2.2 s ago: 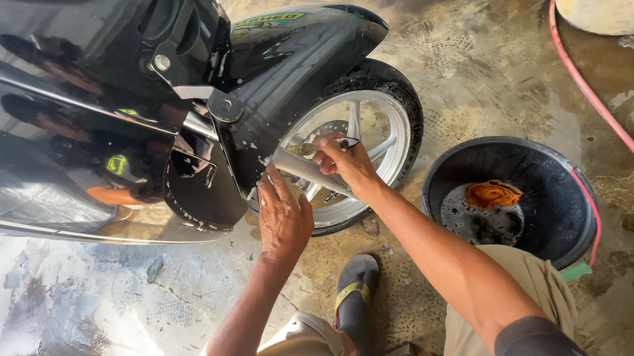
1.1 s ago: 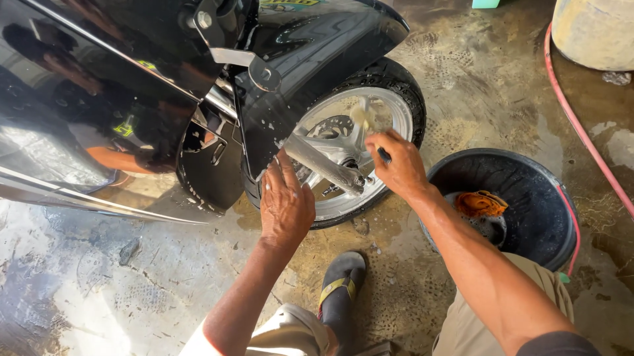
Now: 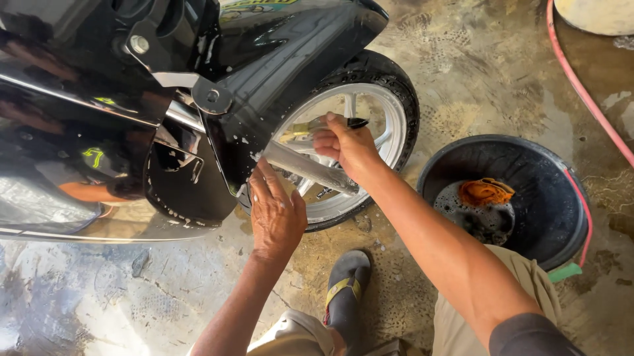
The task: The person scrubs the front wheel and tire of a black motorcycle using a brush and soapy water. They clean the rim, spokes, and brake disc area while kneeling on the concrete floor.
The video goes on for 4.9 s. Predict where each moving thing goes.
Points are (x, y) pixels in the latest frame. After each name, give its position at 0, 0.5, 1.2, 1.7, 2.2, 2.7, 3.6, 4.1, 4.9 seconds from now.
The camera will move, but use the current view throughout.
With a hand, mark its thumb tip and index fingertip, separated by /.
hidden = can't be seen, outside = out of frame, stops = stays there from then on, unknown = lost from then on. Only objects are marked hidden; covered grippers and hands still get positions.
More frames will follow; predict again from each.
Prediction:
small paintbrush with black-tipped handle: (325, 126) (354, 118) (368, 138) (366, 152) (359, 150) (380, 149) (368, 143) (360, 140) (356, 123)
right hand: (328, 114)/(321, 122) (346, 125)/(340, 120) (366, 147)/(358, 144) (362, 156)/(357, 154) (359, 149)/(358, 149) (378, 148)/(376, 150) (362, 141)/(359, 140) (354, 132)/(350, 136) (352, 130)/(344, 126)

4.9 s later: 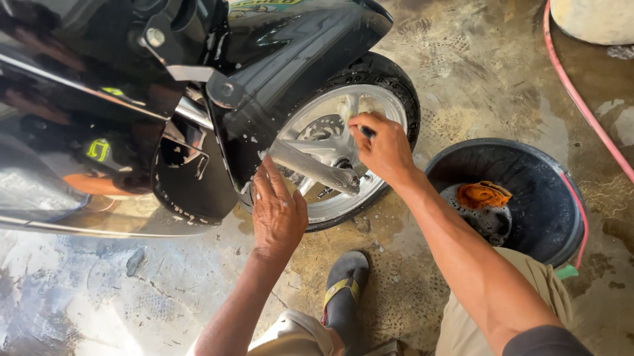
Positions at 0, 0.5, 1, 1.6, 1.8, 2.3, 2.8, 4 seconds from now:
small paintbrush with black-tipped handle: (357, 123) (373, 144) (386, 147) (381, 147) (385, 144) (357, 144) (370, 140) (365, 169)
left hand: (295, 195)/(267, 158) (295, 194)/(269, 161) (295, 195)/(269, 161) (295, 195)/(268, 161) (293, 195)/(268, 160) (293, 196)/(267, 161) (292, 200)/(267, 164) (290, 196)/(245, 201)
right hand: (353, 130)/(345, 125) (366, 144)/(361, 141) (377, 144)/(376, 145) (372, 146)/(372, 146) (384, 147)/(380, 146) (354, 140)/(352, 142) (366, 142)/(361, 140) (360, 169)/(367, 177)

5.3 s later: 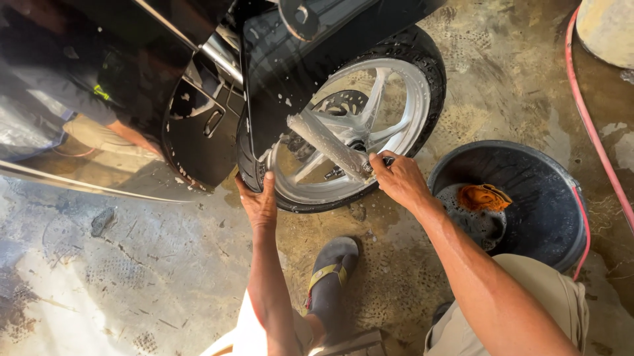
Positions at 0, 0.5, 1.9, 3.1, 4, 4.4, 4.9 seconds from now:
small paintbrush with black-tipped handle: (380, 163) (379, 173) (366, 182) (384, 154) (380, 141) (382, 141) (372, 142)
left hand: (273, 171)/(245, 168) (273, 166)/(241, 164) (269, 159)/(233, 158) (275, 143)/(238, 136) (292, 172)/(306, 135) (326, 147)/(309, 139) (329, 143)/(317, 152)
right hand: (373, 157)/(374, 168) (371, 160)/(378, 174) (367, 166)/(366, 181) (394, 134)/(385, 147) (380, 137)/(376, 140) (385, 138)/(383, 141) (378, 137)/(370, 140)

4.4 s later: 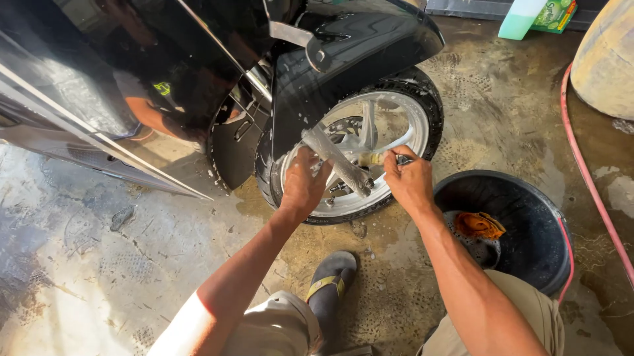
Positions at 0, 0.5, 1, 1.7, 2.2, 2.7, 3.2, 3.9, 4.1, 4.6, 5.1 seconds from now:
small paintbrush with black-tipped handle: (384, 159) (376, 159) (383, 160) (389, 166) (381, 167) (389, 163) (382, 155) (400, 149) (392, 139) (385, 147) (406, 166)
left hand: (335, 161)/(320, 154) (338, 158)/(326, 167) (332, 166)/(312, 150) (329, 157)/(318, 153) stops
right hand: (388, 157)/(386, 160) (381, 155)/(374, 158) (387, 160)/(383, 162) (393, 162)/(386, 174) (382, 164)/(380, 171) (391, 156)/(388, 166) (379, 155)/(376, 155) (398, 146)/(391, 146) (387, 142)/(381, 136) (377, 147)/(372, 142) (400, 167)/(401, 166)

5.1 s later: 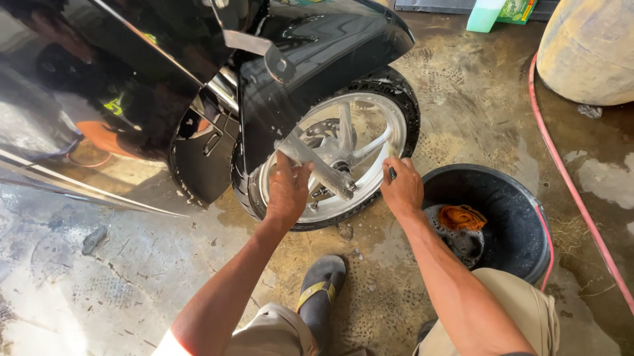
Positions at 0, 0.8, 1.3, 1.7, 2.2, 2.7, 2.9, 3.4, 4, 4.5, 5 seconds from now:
small paintbrush with black-tipped handle: (390, 165) (393, 155) (375, 128) (406, 133) (409, 163) (371, 210) (386, 195) (385, 201) (376, 199) (384, 175) (362, 205)
left hand: (309, 164)/(300, 160) (311, 163)/(296, 157) (313, 162)/(300, 157) (315, 162)/(304, 160) (316, 166)/(302, 164) (311, 164)/(298, 161) (316, 164)/(300, 161) (312, 166)/(300, 163) (313, 165)/(307, 169) (331, 208)/(317, 186) (352, 223)/(352, 218)
right hand: (384, 167)/(386, 165) (387, 164)/(386, 164) (365, 149)/(363, 141) (396, 141)/(397, 137) (402, 161)/(401, 161) (362, 211)/(359, 210) (376, 199)/(375, 197) (381, 208)/(379, 205) (373, 214)/(372, 209) (385, 199)/(379, 185) (356, 209)/(356, 207)

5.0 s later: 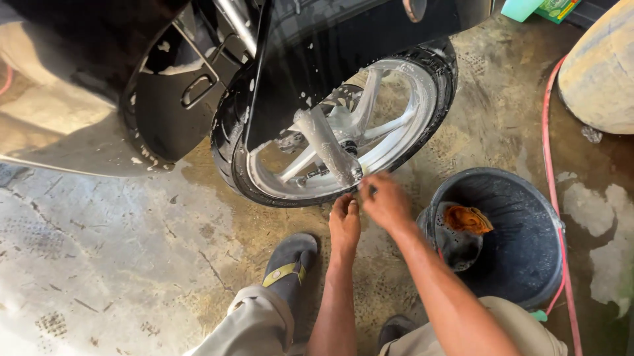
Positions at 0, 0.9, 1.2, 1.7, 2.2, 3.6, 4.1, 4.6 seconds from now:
small paintbrush with black-tipped handle: (371, 186) (334, 188) (343, 185) (358, 185) (336, 186) (327, 185) (329, 196) (334, 198)
left hand: (353, 203)/(351, 196) (295, 201)/(290, 190) (293, 200)/(292, 186) (301, 198)/(299, 178) (302, 198)/(300, 178) (287, 197)/(291, 188) stops
right hand: (363, 189)/(363, 187) (334, 195)/(329, 191) (339, 187)/(338, 189) (348, 185)/(346, 189) (336, 191)/(333, 183) (327, 187)/(322, 185) (329, 204)/(324, 200) (336, 209)/(331, 204)

